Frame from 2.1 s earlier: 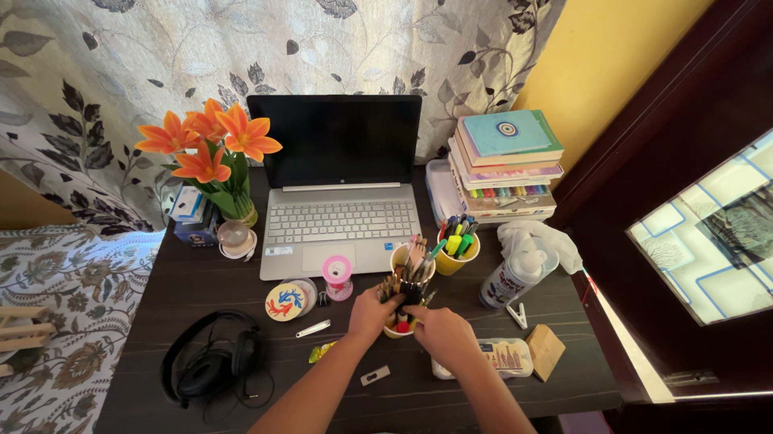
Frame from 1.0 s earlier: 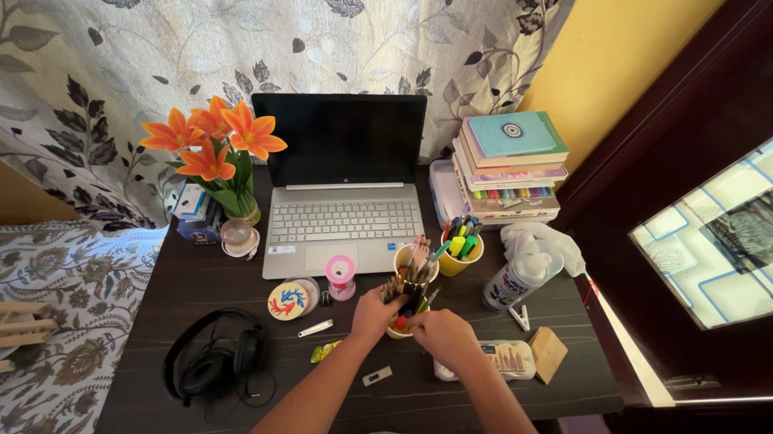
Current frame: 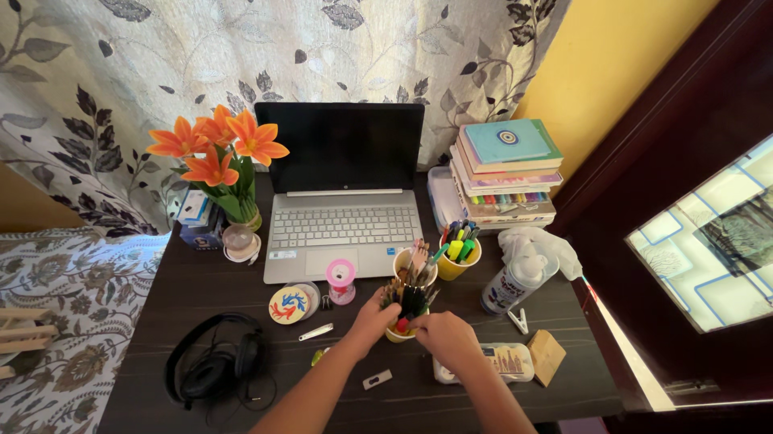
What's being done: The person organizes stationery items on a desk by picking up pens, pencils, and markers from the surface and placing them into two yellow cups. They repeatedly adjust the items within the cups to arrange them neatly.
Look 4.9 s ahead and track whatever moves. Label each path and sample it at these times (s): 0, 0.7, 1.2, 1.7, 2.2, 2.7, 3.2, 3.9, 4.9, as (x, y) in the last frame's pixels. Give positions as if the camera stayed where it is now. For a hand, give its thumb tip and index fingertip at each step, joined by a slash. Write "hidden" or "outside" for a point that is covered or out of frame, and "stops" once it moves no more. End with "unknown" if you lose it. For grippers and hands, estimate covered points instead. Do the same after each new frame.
small grey rectangular USB stick: (377, 380) (377, 380) (377, 380) (377, 380) (377, 380) (379, 376) (389, 376) (412, 322) (361, 376)
left hand: (397, 307)/(400, 290) (394, 312)/(398, 292) (382, 321)/(384, 296) (384, 340)/(382, 319) (375, 374)/(374, 355) (369, 385)/(373, 367) (381, 389)/(380, 380) (352, 339)/(352, 332) (336, 336)/(333, 321)
right hand: (420, 330)/(410, 327) (424, 332)/(409, 326) (422, 336)/(410, 329) (416, 337)/(403, 331) (411, 335)/(412, 334) (396, 390)/(396, 382) (400, 383)/(401, 369) (418, 320)/(423, 314) (370, 368)/(369, 372)

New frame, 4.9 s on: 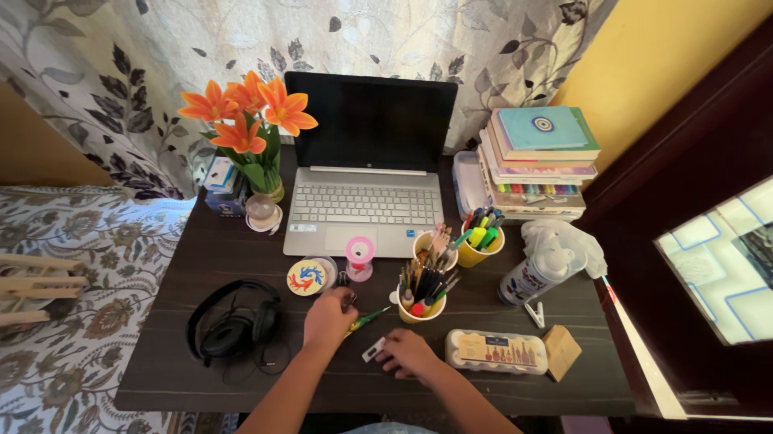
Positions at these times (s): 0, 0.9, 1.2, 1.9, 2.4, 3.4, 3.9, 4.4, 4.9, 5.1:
small grey rectangular USB stick: (374, 350) (376, 337) (377, 331) (377, 331) (377, 331) (377, 331) (377, 331) (379, 338) (373, 338) (377, 329)
silver nail clipper: (347, 303) (355, 324) (369, 322) (421, 279) hidden hidden hidden hidden hidden hidden
left hand: (353, 309)/(350, 294) (365, 298)/(371, 321) (374, 311)/(385, 321) (381, 284)/(383, 290) (410, 303)/(407, 268) (411, 297)/(408, 273) (387, 287)/(390, 269) (376, 352)/(373, 332) (371, 348)/(363, 322) (371, 333)/(370, 325)
right hand: (384, 343)/(382, 346) (372, 334)/(367, 321) (380, 328)/(383, 321) (423, 288)/(427, 273) (423, 286)/(428, 283) (434, 291)/(425, 285) (415, 294)/(417, 290) (389, 347)/(397, 342) (399, 365)/(405, 346) (395, 356)/(401, 336)

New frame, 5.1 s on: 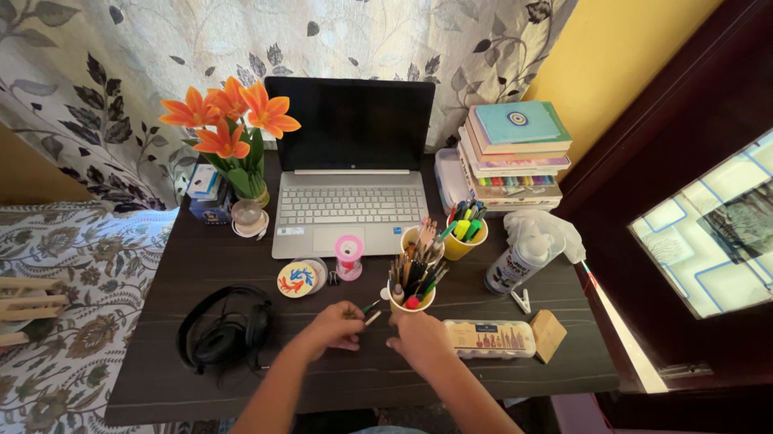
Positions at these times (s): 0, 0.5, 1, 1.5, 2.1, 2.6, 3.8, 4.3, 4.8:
yellow paper cup of brushes: (409, 301) (409, 301) (409, 301) (392, 300) (393, 297) (405, 301) stops
small grey rectangular USB stick: (372, 318) (371, 300) hidden hidden hidden hidden hidden hidden hidden
yellow glue tube with green nozzle: (367, 309) (367, 309) (367, 309) (367, 309) (347, 303) (333, 299) (384, 286) (378, 277) (353, 280)
left hand: (364, 326)/(364, 319) (367, 318)/(369, 308) (376, 294)/(372, 293) (389, 298)/(378, 290) (388, 296)/(380, 292) (364, 317)/(353, 303) (398, 295)/(403, 293) (382, 274)/(381, 277) (386, 294)/(379, 281)
right hand: (390, 346)/(394, 327) (376, 308)/(372, 291) (416, 272)/(420, 268) (407, 280)/(409, 284) (410, 286)/(402, 283) (406, 285)/(406, 281) (410, 279)/(414, 275) (418, 262)/(426, 259) (407, 272)/(414, 266)

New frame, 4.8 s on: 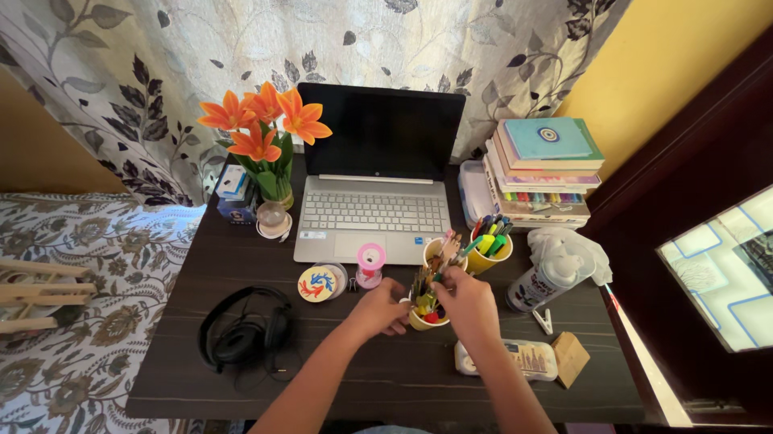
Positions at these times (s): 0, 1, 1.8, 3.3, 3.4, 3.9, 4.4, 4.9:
yellow paper cup of brushes: (426, 317) (421, 305) (411, 301) (455, 306) (463, 309) (504, 309) (516, 303) (520, 301)
yellow glue tube with green nozzle: (428, 300) (416, 286) (410, 284) (542, 263) (550, 267) (599, 279) (632, 282) (579, 302)
small red-capped item: (431, 317) (431, 317) (431, 317) (446, 314) (451, 316) (489, 314) (502, 304) (506, 304)
bunch of paintbrushes and pencils: (424, 286) (424, 286) (424, 286) (452, 287) (457, 290) (494, 287) (509, 281) (513, 280)
left hand: (410, 305)/(402, 291) (414, 305)/(418, 284) (384, 309)/(386, 286) (436, 298)/(433, 297) (441, 299)/(438, 297) (477, 299)/(471, 291) (493, 293)/(483, 282) (498, 290)/(487, 289)
right hand: (434, 284)/(441, 278) (426, 284)/(434, 283) (424, 281)/(433, 282) (552, 252)/(553, 251) (557, 253)/(557, 255) (595, 264)/(590, 265) (621, 268)/(616, 268) (570, 296)/(577, 298)

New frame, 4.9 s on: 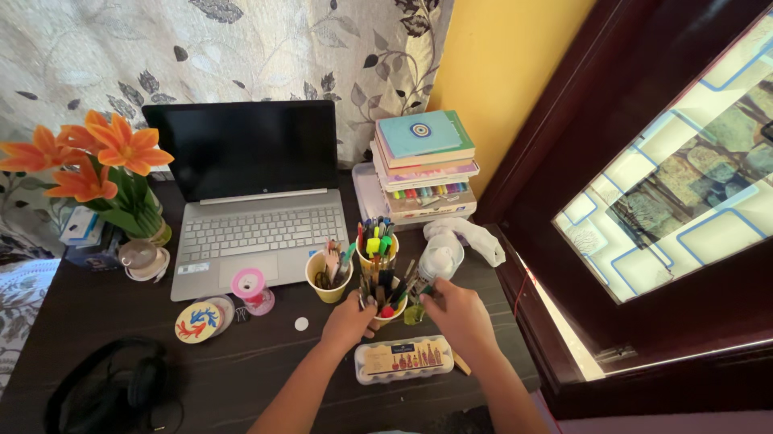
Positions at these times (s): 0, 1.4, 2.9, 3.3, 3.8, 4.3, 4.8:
yellow paper cup of brushes: (386, 310) (402, 306) (403, 298) (402, 299) (402, 300) (402, 300) (397, 305)
yellow glue tube with green nozzle: (418, 306) (418, 349) (413, 342) (412, 344) (415, 345) stops
left hand: (375, 300)/(371, 299) (397, 306)/(397, 293) (402, 297)/(399, 279) (397, 296)/(394, 286) (395, 296)/(394, 283) (396, 305)/(392, 300) (394, 308)/(389, 312)
right hand: (423, 298)/(435, 298) (421, 329)/(414, 304) (413, 324)/(406, 297) (412, 326)/(407, 299) (412, 324)/(408, 299) (415, 327)/(409, 294) (412, 332)/(407, 289)

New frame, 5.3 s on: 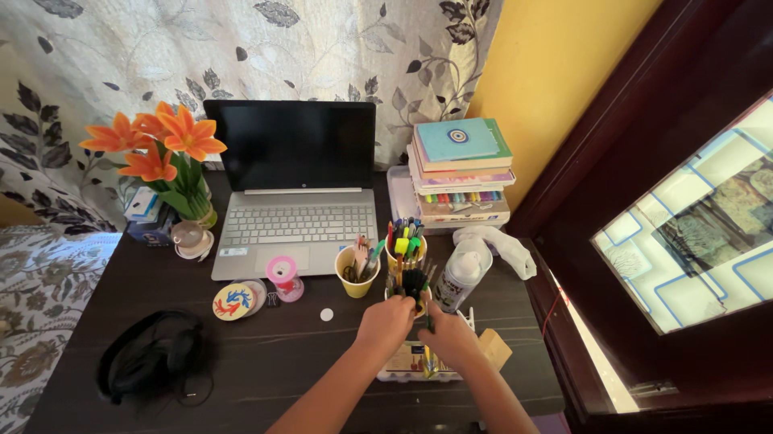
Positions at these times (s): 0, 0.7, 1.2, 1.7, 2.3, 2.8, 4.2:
yellow paper cup of brushes: (414, 307) (403, 310) (400, 308) (396, 302) (387, 295) (375, 297) (374, 291)
yellow glue tube with green nozzle: (430, 356) (433, 310) (404, 295) (391, 288) (383, 285) (375, 285) (402, 281)
left hand: (413, 312)/(409, 311) (379, 330)/(376, 323) (388, 303)/(373, 280) (377, 304)/(374, 272) (383, 298)/(386, 277) (364, 306)/(363, 287) (353, 324)/(361, 305)
right hand: (423, 334)/(428, 289) (442, 304)/(443, 293) (418, 286)/(423, 278) (401, 274)/(409, 265) (392, 278)/(403, 273) (378, 280)/(393, 272) (396, 283)/(402, 277)

